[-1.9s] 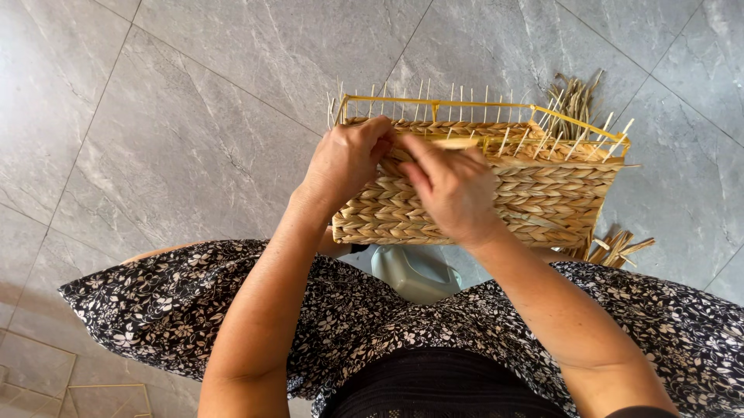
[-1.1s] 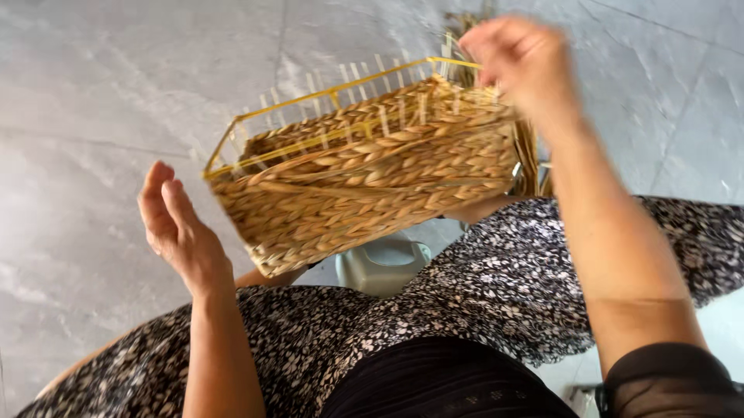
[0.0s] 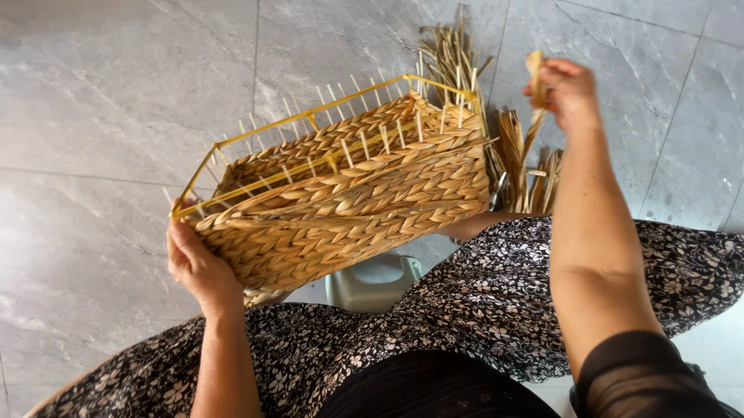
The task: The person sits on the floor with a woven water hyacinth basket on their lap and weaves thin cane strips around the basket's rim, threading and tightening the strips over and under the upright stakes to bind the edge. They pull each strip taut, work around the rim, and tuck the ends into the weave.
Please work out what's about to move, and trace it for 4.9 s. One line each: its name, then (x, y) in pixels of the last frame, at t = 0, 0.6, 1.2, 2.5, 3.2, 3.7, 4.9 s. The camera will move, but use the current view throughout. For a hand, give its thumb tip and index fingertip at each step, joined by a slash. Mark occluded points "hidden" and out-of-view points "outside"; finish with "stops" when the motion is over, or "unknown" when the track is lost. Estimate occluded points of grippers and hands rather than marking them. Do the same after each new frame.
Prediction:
woven water hyacinth basket with yellow wire frame: (343, 192) (331, 198) (329, 202) (335, 194) (332, 195) (335, 194) (336, 189)
long dried water hyacinth strip: (536, 110) (416, 211) (373, 206) (384, 202) (346, 146) (254, 112) (361, 155)
shorter dried water hyacinth strip: (337, 215) (291, 231) (249, 245) (252, 229) (251, 226) (250, 223) (286, 228)
left hand: (172, 226)/(186, 201) (296, 249)/(286, 226) (236, 201)/(223, 192) (238, 194)/(226, 196) (263, 201)/(263, 191) (247, 194)/(237, 192) (258, 187)/(262, 176)
right hand: (537, 61)/(532, 55) (321, 233)/(313, 217) (270, 195)/(267, 188) (292, 225)/(290, 200) (344, 141)/(340, 134) (278, 196)/(279, 185) (361, 158)/(386, 149)

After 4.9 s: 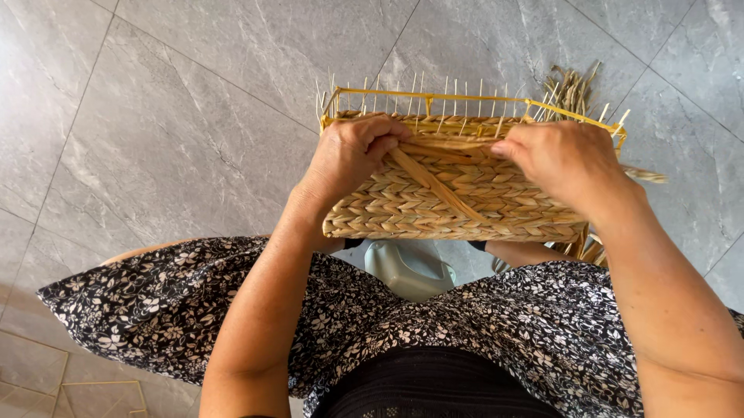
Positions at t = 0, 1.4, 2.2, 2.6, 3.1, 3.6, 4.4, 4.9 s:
long dried water hyacinth strip: (500, 149) (514, 148) (487, 149) (474, 150) (478, 126) (495, 156) (525, 156) (556, 169)
shorter dried water hyacinth strip: (432, 182) (413, 170) (433, 148) (449, 100) (419, 181) (419, 178) (422, 174) (425, 177)
left hand: (396, 139)/(404, 131) (394, 129)/(390, 126) (401, 134)/(407, 131) (407, 130)/(398, 126) (403, 125)/(404, 122) (414, 131)/(417, 127) (403, 133)/(403, 113) (411, 132)/(408, 123)
right hand: (491, 152)/(514, 153) (431, 202)/(443, 198) (462, 162)/(468, 153) (440, 167)/(444, 158) (406, 158)/(411, 151) (486, 168)/(495, 155) (591, 171)/(604, 186) (445, 193)/(468, 159)

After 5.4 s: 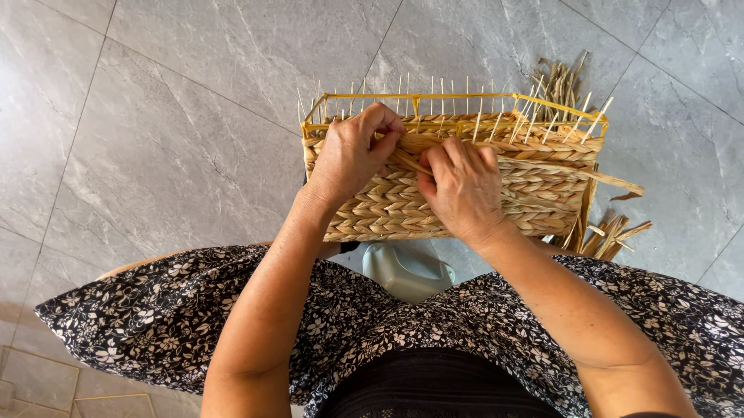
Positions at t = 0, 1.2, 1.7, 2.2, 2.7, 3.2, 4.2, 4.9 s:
long dried water hyacinth strip: (529, 165) (541, 180) (549, 186) (551, 184) (520, 190) (542, 185) (500, 90) (509, 126)
left hand: (395, 132)/(395, 125) (406, 139)/(404, 135) (420, 144)/(420, 139) (425, 151)/(431, 144) (424, 135)/(425, 131) (422, 130)/(416, 122) (422, 139)/(419, 130) (440, 147)/(445, 134)
right hand: (424, 172)/(433, 166) (427, 149)/(428, 142) (441, 169)/(442, 126) (456, 154)/(472, 170) (542, 178)/(556, 193) (446, 196)/(457, 173) (451, 143)/(453, 128) (489, 149)/(496, 138)

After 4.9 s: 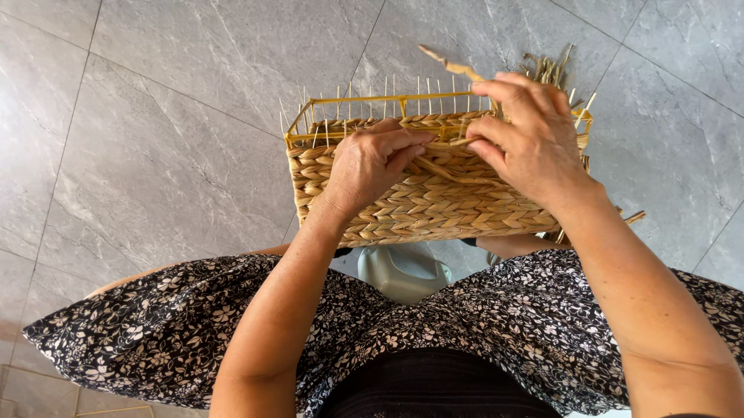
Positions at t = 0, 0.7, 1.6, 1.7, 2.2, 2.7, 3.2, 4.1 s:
long dried water hyacinth strip: (488, 125) (522, 157) (556, 161) (546, 159) (535, 154) (551, 158) (550, 158) (540, 157)
left hand: (421, 149)/(426, 136) (418, 137)/(424, 129) (418, 156)/(418, 118) (414, 157)/(420, 120) (416, 138)/(410, 128) (420, 152)/(422, 142) (418, 137)/(419, 136) (419, 156)/(418, 147)
right hand: (470, 149)/(477, 138) (538, 167)/(552, 183) (439, 137)/(447, 139) (433, 152)/(439, 154) (423, 174)/(430, 165) (440, 157)/(440, 151) (441, 167)/(448, 160) (433, 167)/(442, 166)

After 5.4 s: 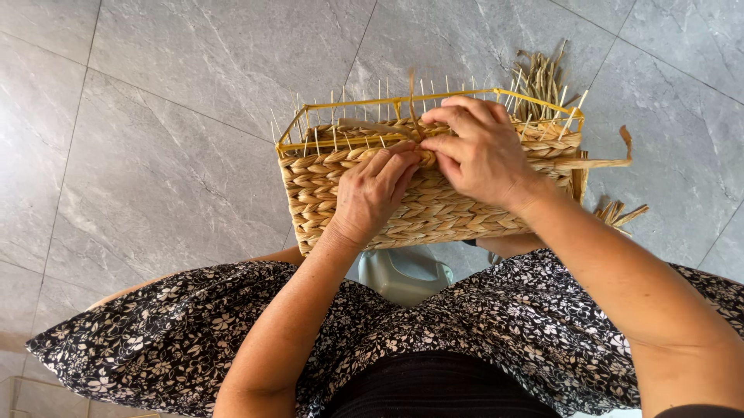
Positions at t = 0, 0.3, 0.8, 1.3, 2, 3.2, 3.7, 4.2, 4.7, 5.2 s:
long dried water hyacinth strip: (546, 164) (546, 164) (546, 164) (546, 164) (546, 164) (546, 164) (546, 164) (538, 186) (534, 186) (561, 200)
split dried water hyacinth strip: hidden hidden hidden hidden (517, 102) (429, 107) (496, 219) (524, 189) (525, 180) (529, 149)
left hand: (414, 166)/(414, 155) (414, 164)/(412, 155) (413, 159)/(405, 139) (404, 157)/(391, 107) (454, 131)/(457, 126) (393, 136)/(406, 128) (480, 204)/(495, 186) (408, 183)/(419, 147) (407, 182)/(440, 150) (432, 162)/(451, 145)
right hand: (440, 151)/(430, 145) (426, 131)/(408, 127) (436, 133)/(432, 138) (453, 132)/(442, 136) (496, 142)/(484, 140) (582, 81)/(568, 95) (479, 192)/(482, 153) (484, 176)/(474, 166) (500, 188)/(508, 162) (569, 202)/(562, 186)

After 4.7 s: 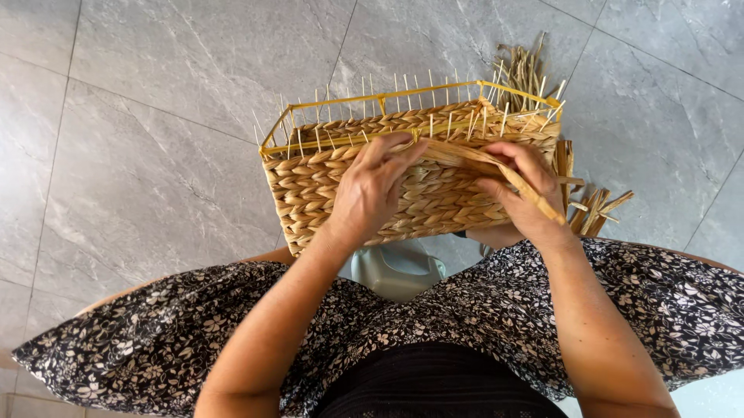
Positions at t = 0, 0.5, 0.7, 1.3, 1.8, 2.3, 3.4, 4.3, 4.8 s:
long dried water hyacinth strip: (506, 172) (522, 179) (559, 129) (584, 117) (519, 137) (523, 143) (522, 164) (533, 168) (543, 173)
split dried water hyacinth strip: (506, 171) (507, 140) (493, 154) (482, 162) (473, 169) (449, 166) (518, 134) (494, 140) (490, 157)
left hand: (391, 177)/(420, 144) (415, 157)/(432, 139) (427, 139)/(422, 127) (422, 130)/(428, 117) (433, 139)/(440, 132) (425, 133)/(423, 124) (441, 135)/(444, 125) (430, 136)/(426, 106) (415, 154)/(424, 137)
right hand: (482, 179)/(489, 154) (547, 189)/(540, 173) (551, 160)/(555, 143) (431, 161)/(431, 147) (505, 149)/(515, 145) (457, 195)/(466, 137) (451, 162)/(453, 149) (599, 93)/(591, 99) (558, 138)/(567, 143)

